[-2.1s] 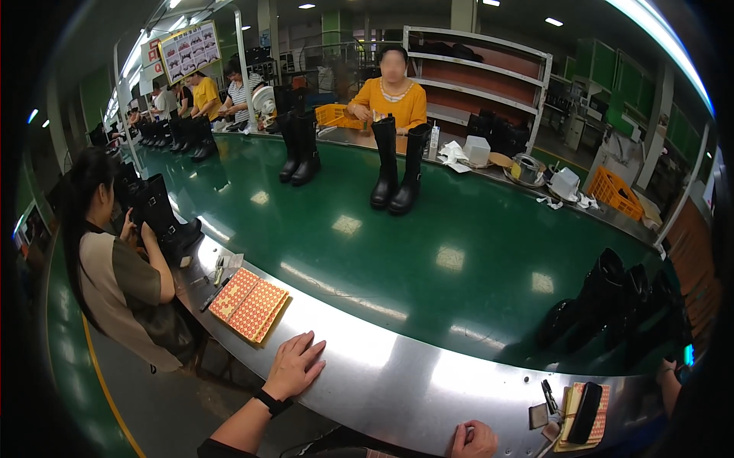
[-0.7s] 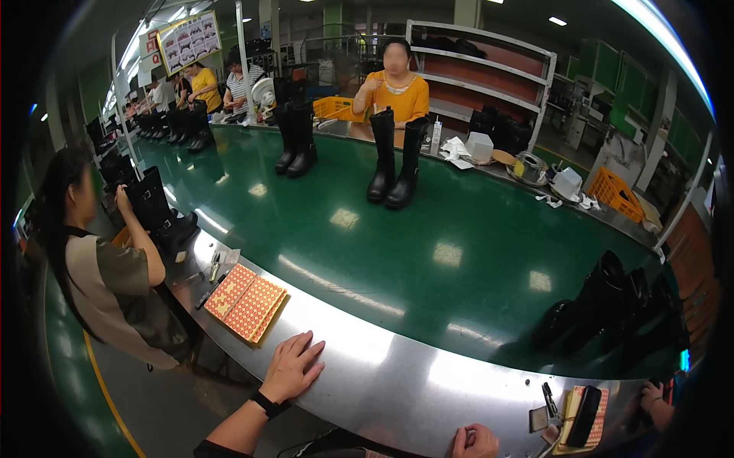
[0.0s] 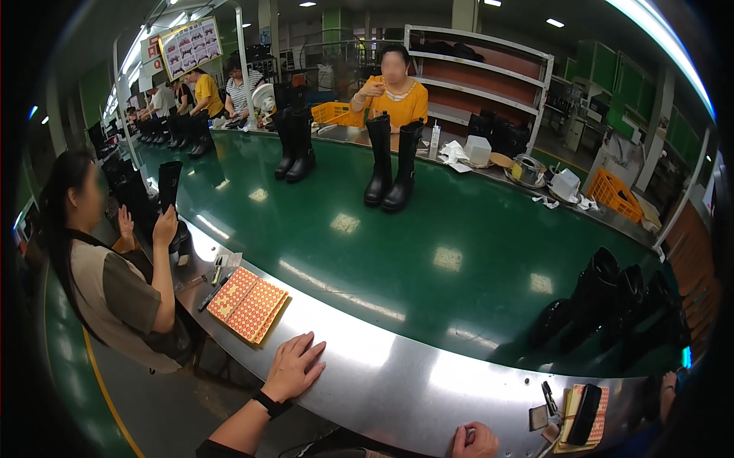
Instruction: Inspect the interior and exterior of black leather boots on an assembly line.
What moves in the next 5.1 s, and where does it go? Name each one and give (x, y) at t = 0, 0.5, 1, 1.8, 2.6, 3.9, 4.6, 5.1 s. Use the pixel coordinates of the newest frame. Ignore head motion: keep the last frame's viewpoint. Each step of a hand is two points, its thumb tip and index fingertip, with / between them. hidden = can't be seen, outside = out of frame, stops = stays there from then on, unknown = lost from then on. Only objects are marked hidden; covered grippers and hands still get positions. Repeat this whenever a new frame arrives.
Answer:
right hand: (463, 429)/(469, 428) (463, 430)/(469, 428) (462, 429)/(469, 428) (463, 428)/(468, 426) (458, 427)/(463, 428) (459, 427)/(463, 429) (450, 428)/(455, 431) (449, 427)/(454, 430)

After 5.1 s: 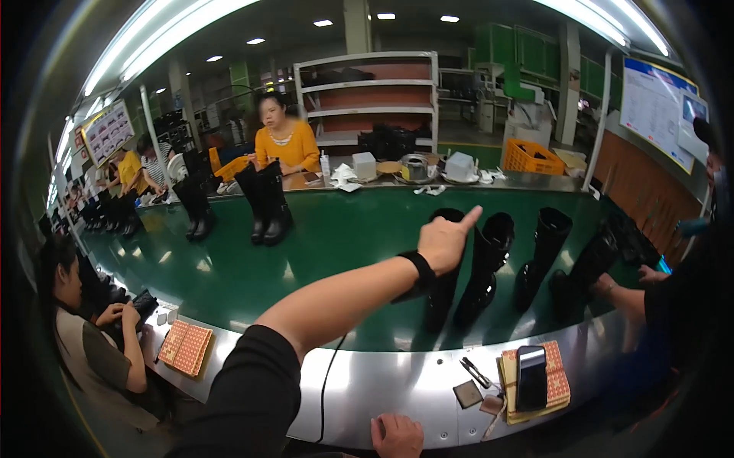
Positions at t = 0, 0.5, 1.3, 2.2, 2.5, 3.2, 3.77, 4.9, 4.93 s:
pair of tall black buckled boots: (468, 273) (450, 276) (292, 262) (267, 256) stops
left hand: (450, 242)/(476, 206) (455, 252)/(444, 246) (287, 244)/(278, 242) (209, 365)/(213, 340) (225, 395)/(225, 380) (241, 396)/(237, 381) (240, 387)/(231, 376) (254, 385)/(254, 371) (254, 385)/(254, 371)
right hand: (375, 421)/(382, 422) (377, 419)/(383, 419) (388, 423)/(392, 425) (388, 423)/(393, 421) (388, 419)/(393, 422) (366, 420)/(377, 425) stops

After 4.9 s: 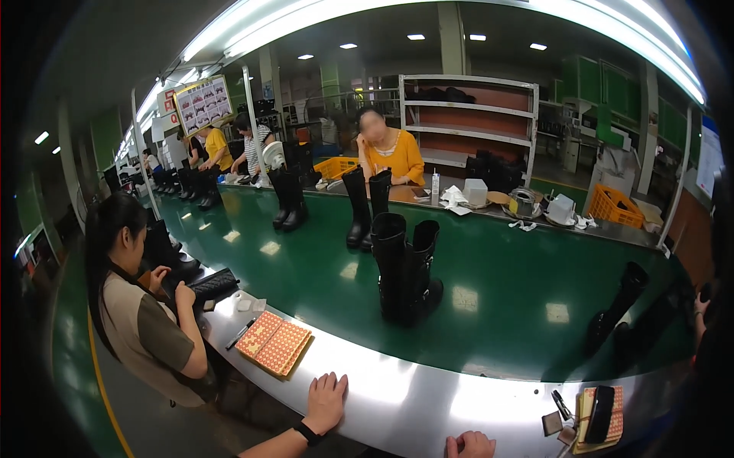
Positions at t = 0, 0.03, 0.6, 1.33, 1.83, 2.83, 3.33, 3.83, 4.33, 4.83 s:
left hand: (341, 393)/(345, 378) (341, 393)/(345, 379) (316, 394)/(303, 374) (313, 397)/(309, 382) (308, 398)/(311, 394) stops

